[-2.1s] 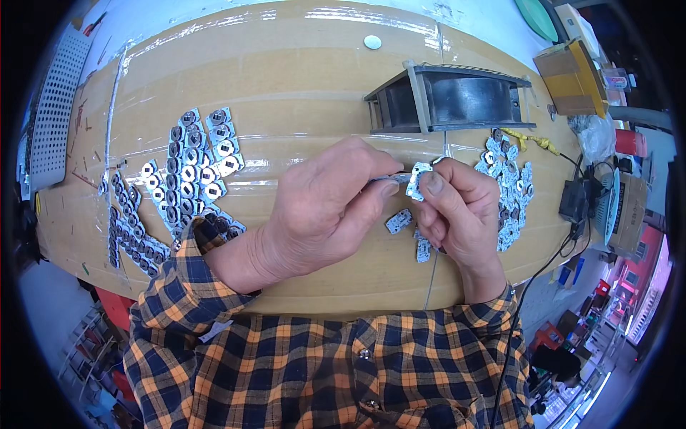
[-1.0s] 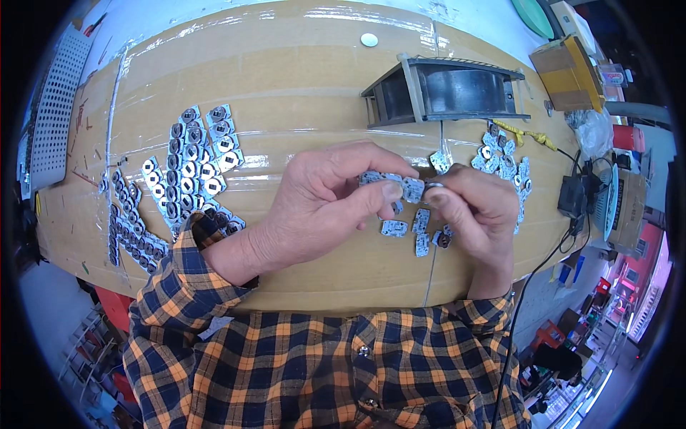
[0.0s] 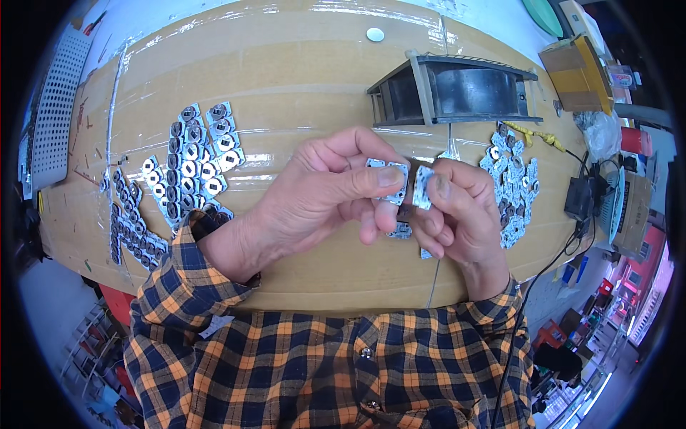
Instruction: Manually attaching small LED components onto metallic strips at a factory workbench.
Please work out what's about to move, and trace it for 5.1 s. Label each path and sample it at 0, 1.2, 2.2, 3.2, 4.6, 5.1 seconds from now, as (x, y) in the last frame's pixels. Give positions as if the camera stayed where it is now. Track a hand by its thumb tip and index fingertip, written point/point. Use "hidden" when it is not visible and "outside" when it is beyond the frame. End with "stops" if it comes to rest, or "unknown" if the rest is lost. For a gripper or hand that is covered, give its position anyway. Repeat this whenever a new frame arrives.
short LED circuit board strip: (387, 179) (383, 169) (414, 199) (394, 186) (409, 196) (418, 187)
left hand: (390, 172)/(397, 171) (383, 181)/(401, 162) (400, 195)/(409, 181) (383, 185)/(399, 175) (401, 185)/(410, 178) (401, 183)/(409, 170)
right hand: (436, 174)/(431, 208) (426, 189)/(428, 194) (429, 195)/(426, 212) (432, 171)/(425, 200) (426, 188)/(417, 217) (433, 176)/(419, 209)

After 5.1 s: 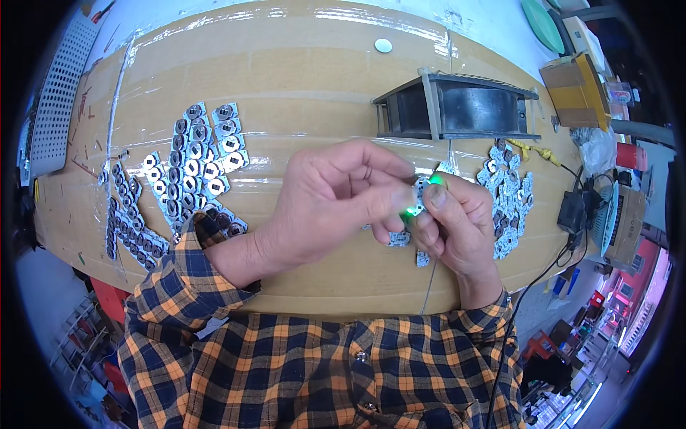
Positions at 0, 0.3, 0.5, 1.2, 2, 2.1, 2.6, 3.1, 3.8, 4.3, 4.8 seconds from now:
silver coin cell battery: hidden hidden hidden hidden (433, 229) (431, 228) (416, 241) hidden hidden hidden (420, 204)
LED circuit board strip: (229, 137) (229, 137) (229, 137) (227, 131) (337, 198) (342, 193) (370, 245) (388, 208) (399, 200) (402, 202) (389, 189)
left hand: (403, 193)/(411, 180) (403, 210)/(410, 182) (402, 217)/(406, 180) (237, 139)/(221, 133) (317, 201)/(326, 181) (324, 202)/(331, 186) (386, 258)/(390, 245) (402, 233)/(399, 219) (390, 206)/(404, 193) (388, 206)/(404, 194) (389, 194)/(406, 185)
right hand: (433, 187)/(418, 219) (435, 183)/(426, 216) (476, 170)/(461, 189) (457, 187)/(464, 187) (427, 236)/(425, 229) (431, 236)/(423, 230) (421, 247)/(405, 253) (417, 228)/(412, 236) (431, 198)/(415, 223) (432, 194)/(419, 218) (428, 208)/(416, 212)

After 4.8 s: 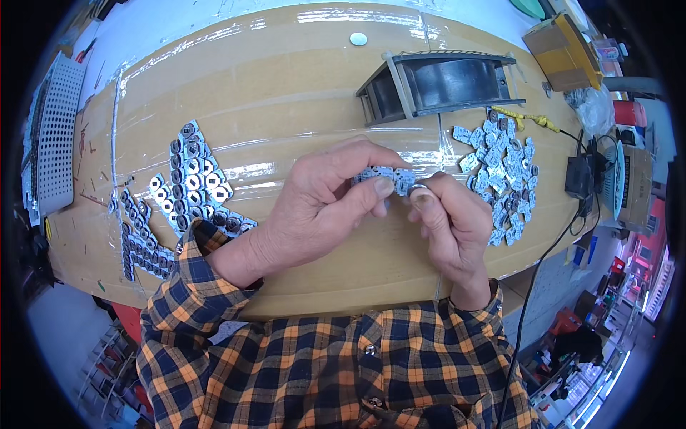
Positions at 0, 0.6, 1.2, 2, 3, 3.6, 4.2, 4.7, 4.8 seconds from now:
LED circuit board strip: (383, 177) (390, 185) (381, 183) (373, 167) (406, 192) (396, 186) (390, 179) (385, 173) (390, 178)
left hand: (384, 181)/(400, 170) (387, 191)/(395, 177) (388, 190)/(400, 178) (375, 173)/(390, 161) (394, 198)/(403, 183) (390, 196)/(401, 179) (381, 192)/(396, 185) (380, 178)/(389, 159) (382, 182)/(390, 163)
right hand: (424, 190)/(414, 196) (410, 198)/(412, 204) (423, 182)/(419, 210) (411, 186)/(412, 188) (420, 195)/(418, 203) (431, 177)/(420, 207) (424, 183)/(417, 212) (419, 195)/(419, 193) (429, 193)/(427, 197)

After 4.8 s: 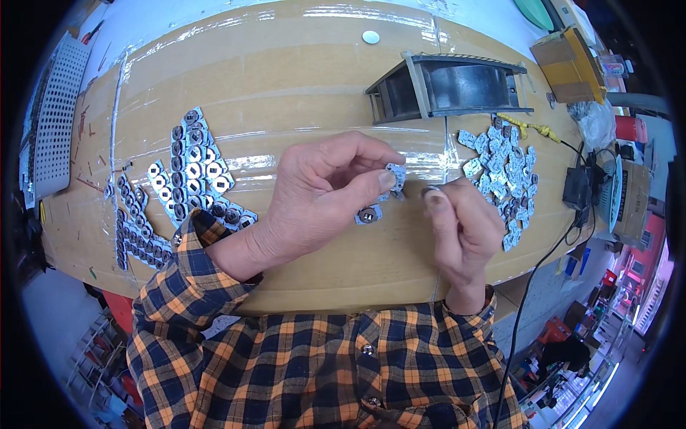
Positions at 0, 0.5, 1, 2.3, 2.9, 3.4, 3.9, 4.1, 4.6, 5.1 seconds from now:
silver coin cell battery: (431, 190) hidden hidden (412, 200) (400, 227) hidden hidden hidden hidden hidden
LED circuit board strip: (394, 177) (414, 201) (416, 188) hidden hidden hidden hidden hidden hidden hidden
LED circuit board strip: (217, 168) (217, 168) (217, 168) (363, 218) (357, 233) (369, 217) (398, 194) (409, 185) (406, 178) (399, 169)
small LED circuit board: hidden hidden hidden hidden hidden (426, 197) (422, 186) (421, 187) (426, 184) (420, 172)
left hand: (386, 181)/(395, 162) (403, 201)/(416, 186) (400, 210)/(405, 179) (370, 204)/(383, 199) (367, 244)/(380, 232) (407, 206)/(401, 205) (385, 188)/(416, 174) (384, 187)/(412, 172) (385, 184)/(401, 170) (378, 173)/(392, 161)
right hand: (432, 195)/(429, 199) (433, 190)/(421, 218) (437, 181)/(429, 213) (425, 199)/(404, 212) (404, 232)/(404, 239) (432, 185)/(422, 212) (437, 179)/(424, 202) (435, 179)/(422, 202) (439, 172)/(428, 201) (430, 160)/(425, 191)

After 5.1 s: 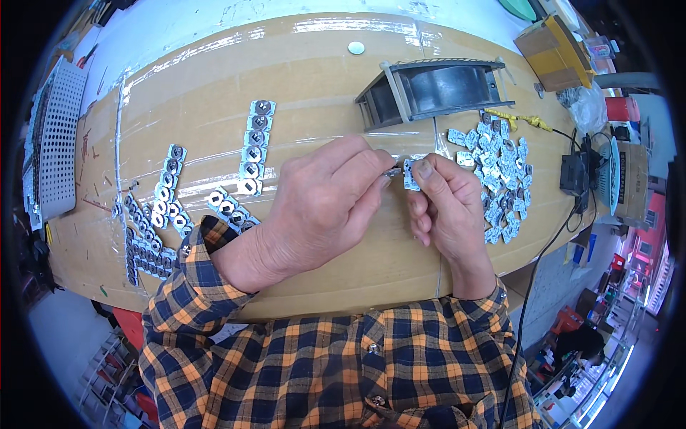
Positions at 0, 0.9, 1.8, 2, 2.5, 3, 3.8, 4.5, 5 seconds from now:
LED circuit board strip: (391, 172) (378, 192) (366, 179) (372, 178) (374, 174) (369, 176) (374, 191) (375, 174) (384, 168)
small LED circuit board: (413, 174) (418, 228) stops
left hand: (373, 177)/(384, 165) (384, 199)/(394, 179) (390, 185)/(392, 168) (375, 178)/(388, 169) (372, 176)/(383, 164) (379, 178)/(390, 164) (387, 190)/(399, 181) (389, 179)/(396, 166) (375, 173)/(394, 159)
right hand: (421, 161)/(419, 191) (446, 183)/(437, 193) (425, 168)/(415, 191) (417, 165)/(414, 191) (411, 164)/(411, 190) (427, 170)/(433, 189) (413, 187)/(409, 202) (427, 165)/(423, 192) (423, 163)/(422, 190)

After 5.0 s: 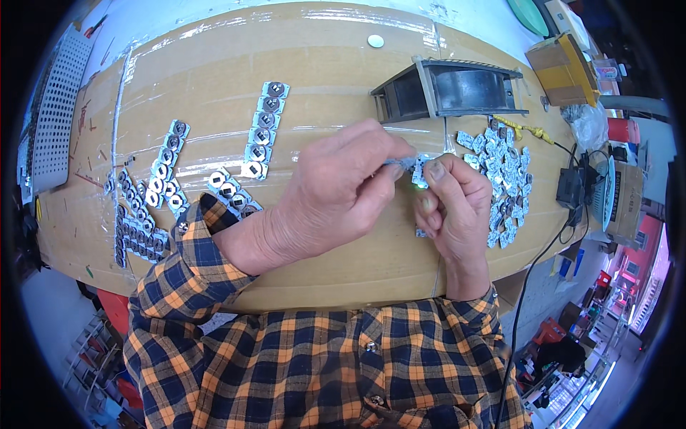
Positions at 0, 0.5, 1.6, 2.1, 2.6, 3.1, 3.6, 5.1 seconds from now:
LED circuit board strip: (397, 163) (382, 164) (395, 173) (404, 175) (393, 167) (387, 162) (388, 161) (415, 184)
left hand: (386, 167)/(408, 155) (388, 170)/(400, 157) (405, 185)/(409, 175) (400, 168)/(412, 163) (395, 176)/(409, 162) (388, 168)/(399, 155) (385, 165)/(397, 151) (403, 186)/(414, 169)
right hand: (432, 162)/(429, 188) (439, 171)/(443, 181) (426, 182)/(419, 196) (440, 170)/(432, 190) (434, 166)/(426, 194) (428, 163)/(418, 190) (425, 160)/(425, 189) (447, 187)/(436, 198)

